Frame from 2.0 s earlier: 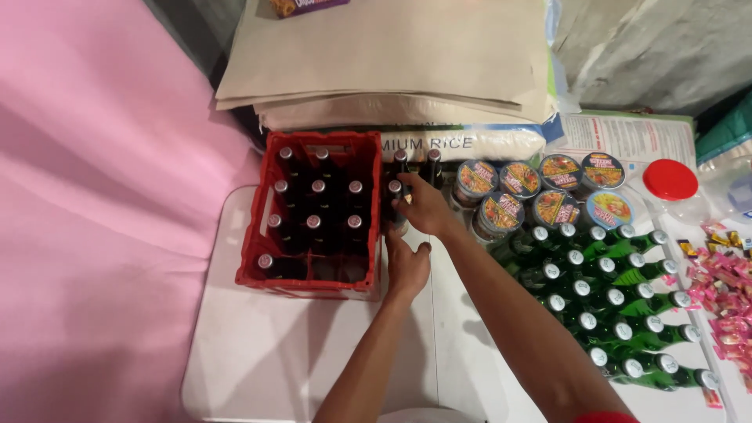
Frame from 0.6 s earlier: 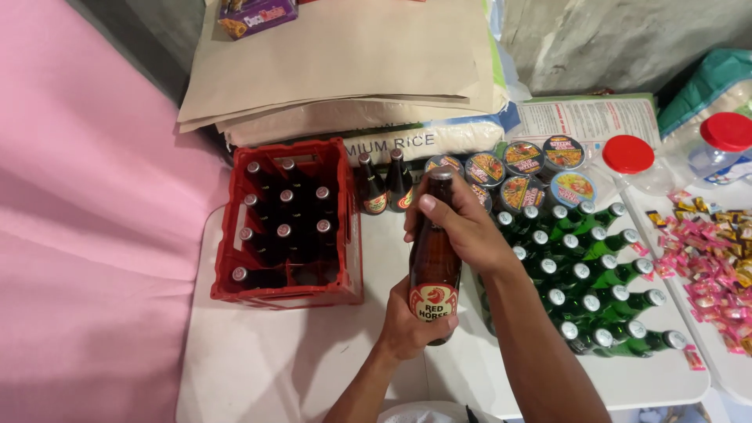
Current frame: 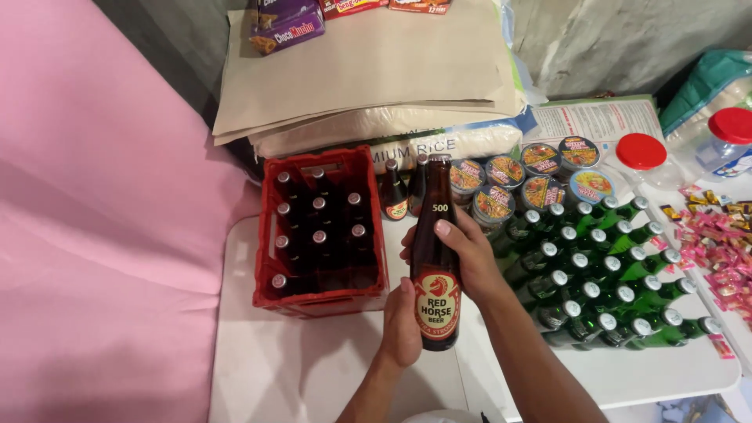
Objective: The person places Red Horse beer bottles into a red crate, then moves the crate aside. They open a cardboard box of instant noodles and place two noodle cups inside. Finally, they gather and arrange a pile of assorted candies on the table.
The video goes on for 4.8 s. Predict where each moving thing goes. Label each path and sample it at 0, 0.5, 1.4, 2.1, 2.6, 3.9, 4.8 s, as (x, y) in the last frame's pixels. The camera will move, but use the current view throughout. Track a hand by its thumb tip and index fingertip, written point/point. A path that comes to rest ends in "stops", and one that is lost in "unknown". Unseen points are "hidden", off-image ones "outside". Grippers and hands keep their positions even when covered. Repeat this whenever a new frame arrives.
brown Red Horse beer bottle: (437, 258) (340, 244) (246, 239) (278, 277) (285, 275) (291, 281) hidden
left hand: (401, 279)/(441, 283) (313, 269)/(353, 259) (275, 292)/(283, 249) (261, 255)/(269, 243) (277, 259)/(285, 250) (290, 271)/(294, 252) (337, 227)/(342, 231)
right hand: (440, 223)/(419, 209) (311, 303)/(363, 190) (210, 206)/(217, 175) (271, 259)/(280, 244) (288, 272)/(282, 255) (291, 279)/(288, 263) (400, 233)/(396, 233)

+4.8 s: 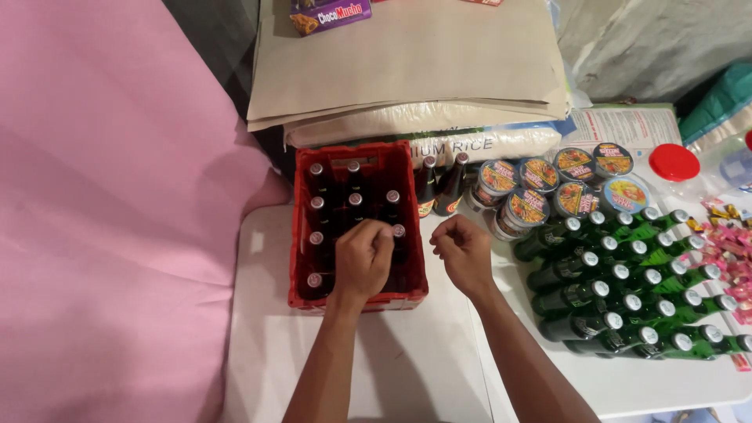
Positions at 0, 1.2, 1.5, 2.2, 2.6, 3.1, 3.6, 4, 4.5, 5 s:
brown Red Horse beer bottle: (425, 188) (429, 186) (430, 190) (487, 212) (435, 225) (362, 203) (348, 220) (351, 218) (344, 216) (335, 224)
left hand: (386, 228)/(389, 232) (441, 167)/(437, 154) (436, 173)/(440, 157) (529, 156)/(500, 141) (456, 148)/(432, 134) (358, 114)/(330, 58) (310, 208)/(344, 160) (325, 240)/(349, 170) (324, 312)/(305, 181) (285, 255)/(277, 186)
right hand: (441, 236)/(437, 235) (447, 190)/(449, 180) (452, 207)/(451, 202) (457, 211)/(472, 186) (424, 284)/(429, 198) (349, 296)/(362, 241) (331, 326)/(327, 273) (338, 318)/(337, 274) (346, 322)/(348, 256) (388, 273)/(361, 256)

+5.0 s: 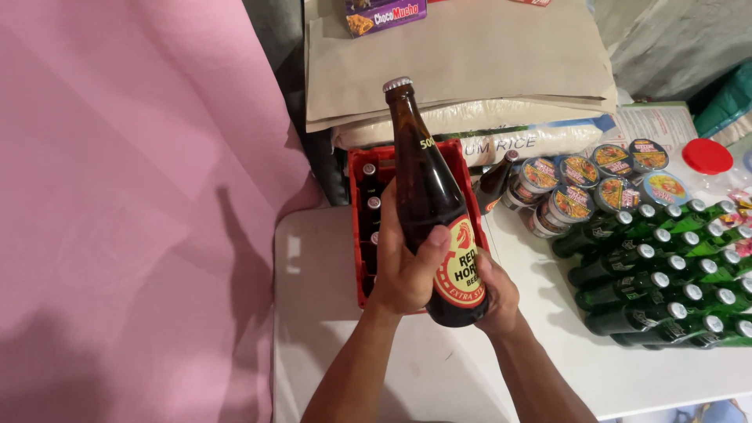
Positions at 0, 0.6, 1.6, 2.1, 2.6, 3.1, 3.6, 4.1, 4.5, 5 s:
brown Red Horse beer bottle: (434, 209) (405, 189) (435, 178) (445, 144) (456, 138) (464, 140) (452, 157) (443, 169) (450, 174) (448, 174)
left hand: (442, 230)/(416, 168) (417, 200)/(370, 149) (460, 168)/(437, 138) (484, 137)/(426, 114) (476, 132)/(448, 108) (480, 145)/(464, 109) (466, 166)/(462, 139) (439, 140)/(450, 126) (457, 156)/(461, 138) (493, 160)/(495, 144)
right hand: (486, 256)/(448, 242) (444, 243)/(417, 224) (475, 220)/(437, 223) (443, 185)/(452, 158) (459, 158)/(458, 111) (465, 133)/(477, 99) (451, 143)/(464, 130) (442, 164)/(443, 140) (455, 169)/(454, 154) (518, 160)/(520, 141)

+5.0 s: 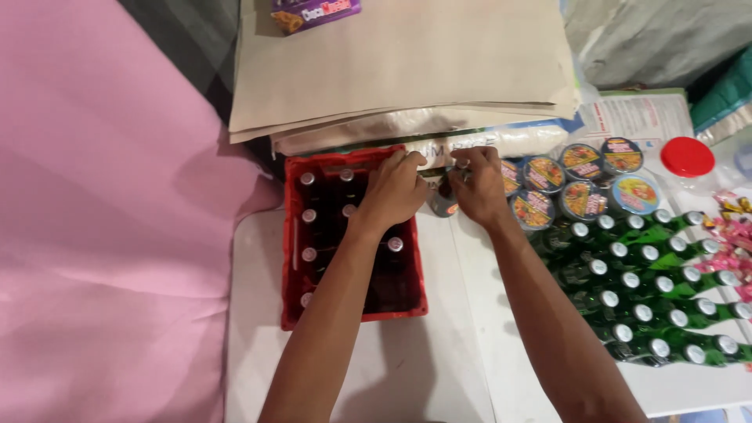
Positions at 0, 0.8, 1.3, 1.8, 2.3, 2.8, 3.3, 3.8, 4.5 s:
brown Red Horse beer bottle: (448, 193) (456, 190) (466, 209) (515, 252) (537, 296) (502, 301) (449, 291) (397, 256) (398, 275)
left hand: (418, 179)/(423, 161) (481, 223)/(462, 198) (504, 252)/(462, 220) (548, 321)/(521, 271) (562, 384)/(558, 326) (527, 405)/(528, 358) (457, 400)/(465, 328) (407, 321)/(411, 251) (378, 322)/(379, 245)
right hand: (455, 174)/(457, 154) (468, 182)/(470, 151) (470, 198)/(483, 185) (545, 199)/(546, 194) (584, 289)/(559, 244) (554, 339)/(493, 275) (446, 327)/(432, 244) (382, 264)/(391, 218) (384, 264)/(388, 251)

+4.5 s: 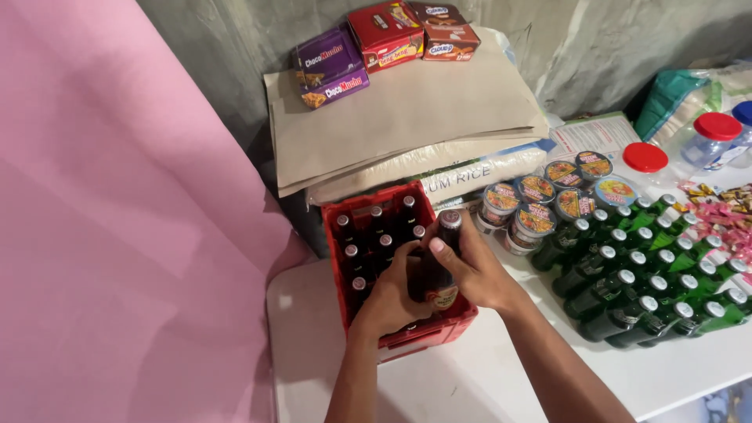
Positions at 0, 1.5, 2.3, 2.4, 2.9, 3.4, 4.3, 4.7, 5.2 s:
brown Red Horse beer bottle: (442, 264) (422, 300) (426, 307) stops
red plastic bottle crate: (396, 270) (396, 270) (385, 265) (385, 268) (380, 268) (375, 275) (358, 299) (337, 300) (299, 303)
left hand: (436, 308)/(419, 244) (403, 293)/(404, 274) (368, 281)/(356, 266) (359, 289)/(344, 274) (341, 315)/(328, 293) (337, 325)/(323, 309) (341, 368)/(326, 349) (312, 365)/(301, 341) (263, 363)/(256, 337)
right hand: (433, 242)/(433, 234) (425, 300)/(424, 301) (445, 273)/(457, 258) (445, 276)/(449, 264) (435, 273)/(440, 255) (431, 274)/(424, 258) (417, 281)/(406, 273) (399, 289)/(392, 277) (360, 304)/(357, 287)

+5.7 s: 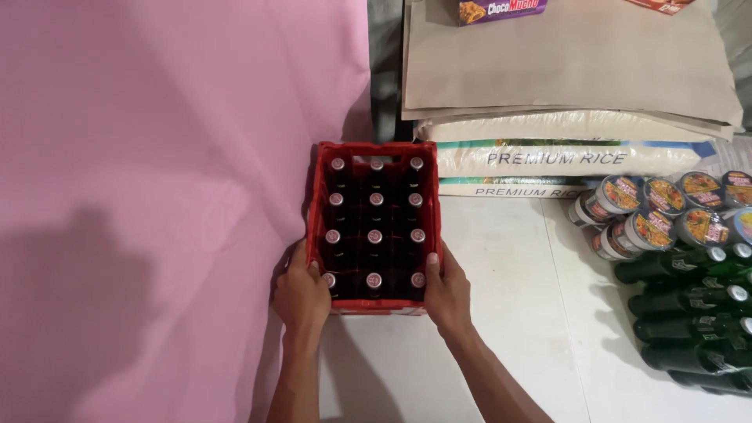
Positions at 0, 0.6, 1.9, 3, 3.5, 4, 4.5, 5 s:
red plastic bottle crate: (375, 227) (370, 205) (362, 228) (363, 258) stops
left hand: (314, 264)/(305, 236) (315, 242)/(299, 212) (366, 326)/(315, 300) outside outside outside outside outside
right hand: (432, 251)/(430, 233) (424, 231)/(426, 213) (466, 313)/(453, 301) (650, 390)/(597, 391) outside/(656, 402) outside outside outside

